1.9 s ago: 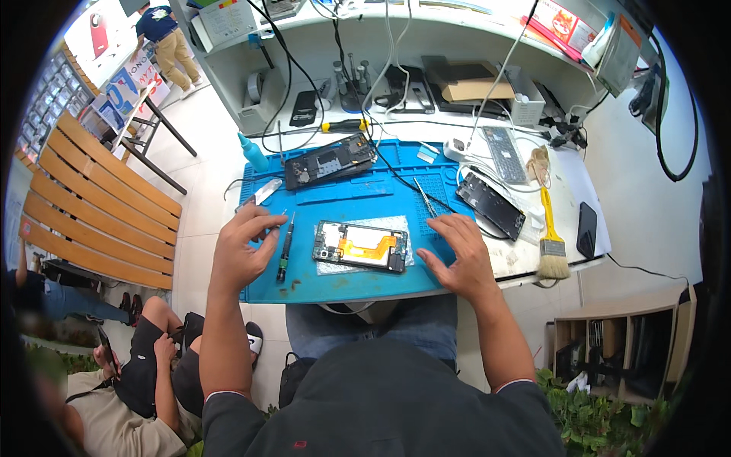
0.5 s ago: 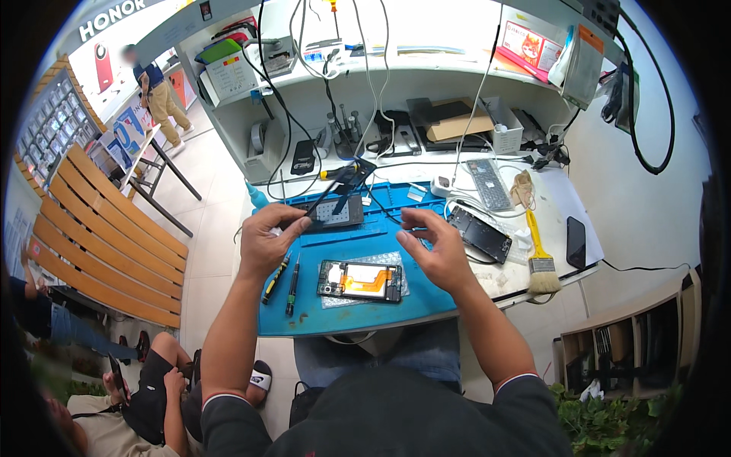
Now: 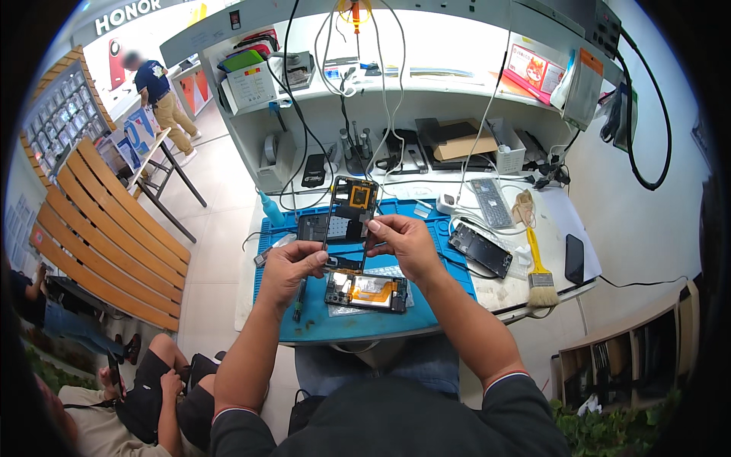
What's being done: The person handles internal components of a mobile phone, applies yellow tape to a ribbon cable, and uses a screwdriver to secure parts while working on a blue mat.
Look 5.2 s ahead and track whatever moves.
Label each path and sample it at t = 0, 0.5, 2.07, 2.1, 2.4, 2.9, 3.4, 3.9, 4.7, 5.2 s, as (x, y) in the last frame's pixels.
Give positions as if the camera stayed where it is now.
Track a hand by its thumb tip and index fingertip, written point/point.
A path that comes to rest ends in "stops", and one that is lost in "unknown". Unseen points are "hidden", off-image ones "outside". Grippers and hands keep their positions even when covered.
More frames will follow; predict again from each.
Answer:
black phone midframe with orange coil: (348, 224) (354, 229) (344, 222) (343, 222) (327, 210) (369, 228) (369, 229) (334, 223) (343, 268) (320, 269)
left hand: (324, 255)/(324, 249) (328, 255)/(329, 249) (319, 251)/(319, 246) (316, 250)/(317, 246) (304, 240)/(305, 236) (331, 260)/(328, 253) (336, 259)/(332, 254) (324, 255)/(320, 251) (316, 288)/(332, 246) (298, 293)/(297, 250)
right hand: (373, 221)/(365, 223) (379, 214)/(370, 222) (392, 227)/(394, 231) (394, 227)/(396, 231) (399, 241)/(405, 249) (387, 225)/(384, 236) (397, 229)/(384, 235) (378, 243)/(370, 244) (388, 245)/(383, 256) (401, 318)/(402, 283)

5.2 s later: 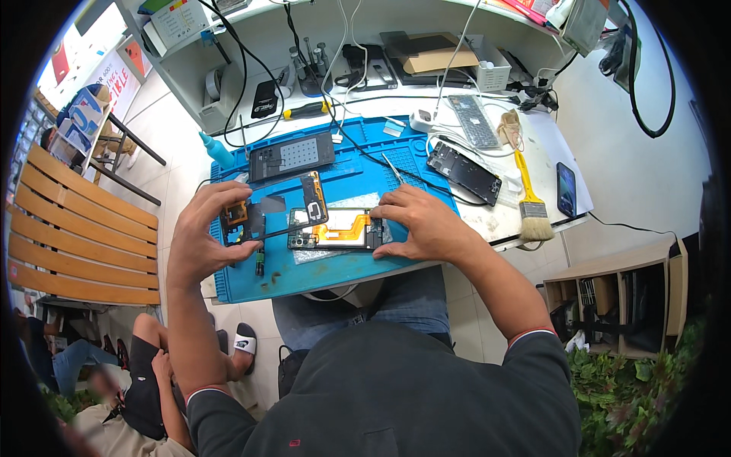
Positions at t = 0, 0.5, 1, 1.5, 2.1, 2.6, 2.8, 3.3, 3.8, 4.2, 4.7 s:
black phone midframe with orange coil: (275, 211) (280, 211) (254, 202) (325, 224) (336, 226) (338, 228) (337, 227) (338, 227) (341, 224) (331, 221) (328, 220)
left hand: (255, 245)/(246, 194) (263, 248)/(251, 197) (243, 237)/(227, 191) (309, 252)/(300, 203) (304, 264)/(296, 204) (299, 259)/(294, 208) (299, 259)/(296, 209) (309, 262)/(304, 208) (323, 259)/(320, 205) (317, 254)/(311, 204) (320, 259)/(311, 204)
right hand: (379, 257)/(376, 215) (380, 255)/(372, 214) (382, 247)/(367, 187) (392, 250)/(373, 165) (383, 246)/(366, 196) (389, 243)/(374, 195) (388, 247)/(373, 195) (389, 244)/(376, 198) (385, 243)/(376, 194) (368, 234)/(359, 193) (362, 215)/(358, 221)

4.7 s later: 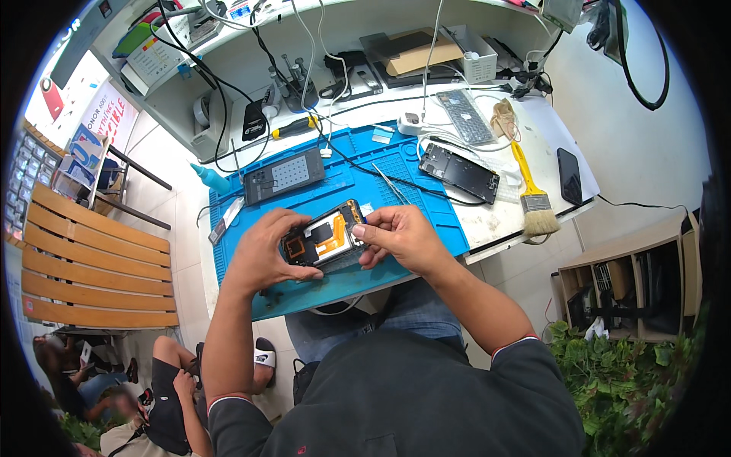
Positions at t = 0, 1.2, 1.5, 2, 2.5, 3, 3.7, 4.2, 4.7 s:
black phone midframe with orange coil: (323, 236) (320, 238) (320, 237) (317, 232) (320, 239) (331, 233) (319, 210) (311, 200) (316, 192)
opened phone with orange ribbon cable: (323, 236) (320, 238) (320, 237) (317, 232) (319, 239) (330, 233) (319, 210) (310, 201) (315, 192)
left hand: (320, 275)/(307, 222) (352, 196)/(345, 204) (354, 196)/(348, 202) (342, 183)/(338, 191) (329, 196)/(330, 206) (312, 188)/(320, 203) (293, 175)/(303, 186) (279, 171)/(292, 181) (280, 164)/(293, 175)
right hand: (355, 228)/(353, 234) (359, 227)/(362, 244) (359, 227)/(362, 240) (354, 223)/(353, 237) (365, 221)/(360, 234) (365, 194)/(352, 218) (349, 202)/(340, 235) (336, 234)/(344, 257) (304, 239)/(305, 261)

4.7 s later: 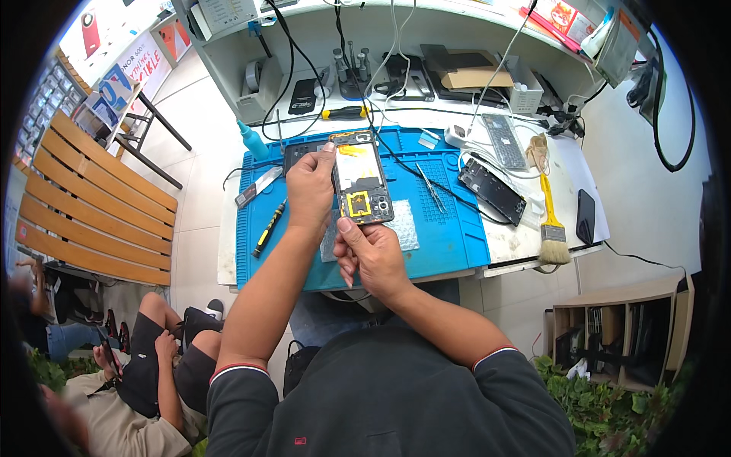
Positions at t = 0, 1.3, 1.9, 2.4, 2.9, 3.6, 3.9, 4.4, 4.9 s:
black phone midframe with orange coil: (361, 177) (364, 198) (366, 205) (367, 209) (371, 208) (381, 201) (381, 205) (370, 213) (365, 219)
opened phone with orange ribbon cable: (361, 177) (364, 198) (366, 205) (367, 209) (371, 208) (381, 201) (381, 205) (370, 213) (365, 219)
left hand: (329, 143)/(339, 157) (340, 156)/(349, 169) (346, 161)/(354, 177) (336, 162)/(363, 182) (346, 191)/(352, 196) (341, 218)/(350, 221) (341, 224)/(348, 224) (340, 199)/(348, 201) (330, 190)/(340, 192)
right hand: (343, 220)/(337, 241) (391, 167)/(364, 181) (405, 170)/(371, 175) (403, 170)/(369, 176) (410, 172)/(376, 176) (419, 165)/(383, 170) (417, 167)/(383, 173) (402, 176)/(368, 182) (390, 175)/(359, 185)

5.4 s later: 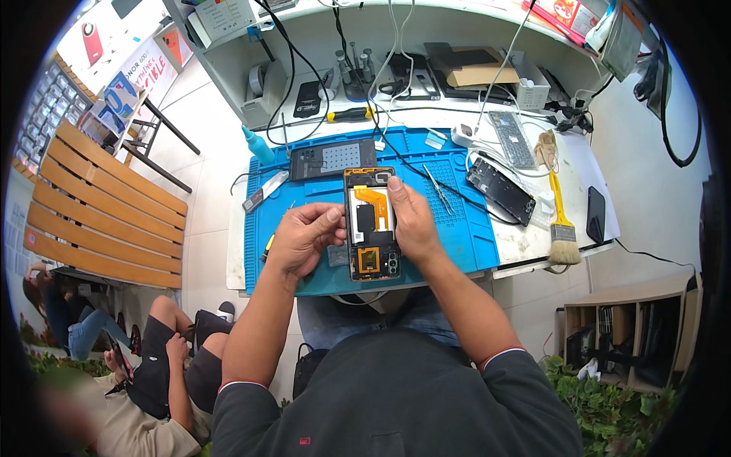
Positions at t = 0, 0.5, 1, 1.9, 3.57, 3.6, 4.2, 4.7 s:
black phone midframe with orange coil: (372, 224) (368, 227) (369, 227) (376, 220) (378, 208) (378, 207) (368, 195) (364, 195)
opened phone with orange ribbon cable: (372, 224) (368, 227) (369, 227) (376, 220) (378, 208) (378, 207) (368, 195) (364, 195)
left hand: (335, 211)/(343, 212) (345, 227)/(346, 224) (344, 237)/(345, 234) (349, 241)/(356, 239) (332, 226)/(343, 210) (336, 226)/(342, 209) (332, 226)/(326, 214) (328, 219)/(324, 209)
right hand: (395, 177)/(365, 190) (388, 185)/(362, 198) (389, 182)/(361, 194) (401, 176)/(371, 186) (422, 154)/(397, 166) (422, 154)/(398, 168) (409, 150)/(397, 165) (387, 164)/(395, 168)

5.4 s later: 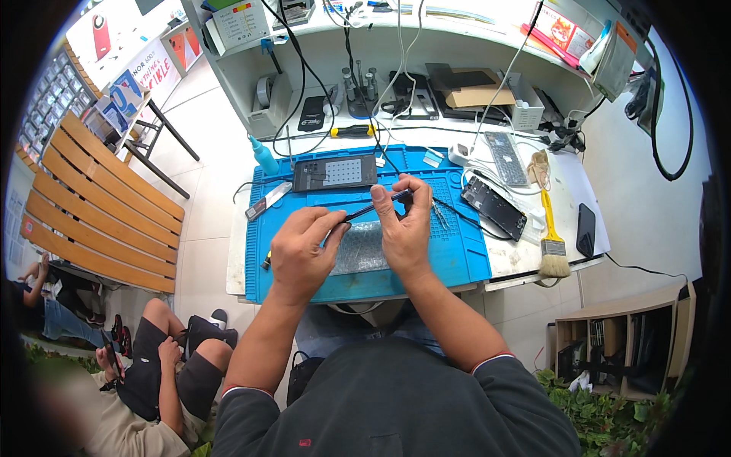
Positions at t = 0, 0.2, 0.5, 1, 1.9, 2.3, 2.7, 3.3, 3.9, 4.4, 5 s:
black phone midframe with orange coil: (362, 211) (363, 211) (362, 211) (364, 200) (370, 235) (371, 200) (367, 208) (363, 211) (364, 212) (368, 210) (361, 219)
opened phone with orange ribbon cable: (362, 211) (363, 211) (362, 211) (364, 200) (370, 235) (371, 200) (367, 208) (363, 211) (364, 212) (368, 210) (361, 219)
left hand: (344, 227)/(341, 215) (350, 224)/(349, 213) (351, 223)/(351, 211) (353, 214)/(344, 206) (336, 236)/(344, 220) (347, 216)/(349, 212) (341, 234)/(344, 228) (344, 235)/(345, 229) (342, 240)/(341, 239) (344, 247)/(344, 244) (338, 221)/(341, 218)
right hand: (374, 191)/(392, 189) (373, 192)/(391, 191) (366, 195)/(388, 191) (392, 191)/(399, 172) (387, 204)/(354, 238) (363, 203)/(361, 195) (356, 209)/(358, 200) (350, 216)/(358, 205) (350, 217)/(358, 205) (352, 214)/(360, 204) (349, 225)/(353, 209)

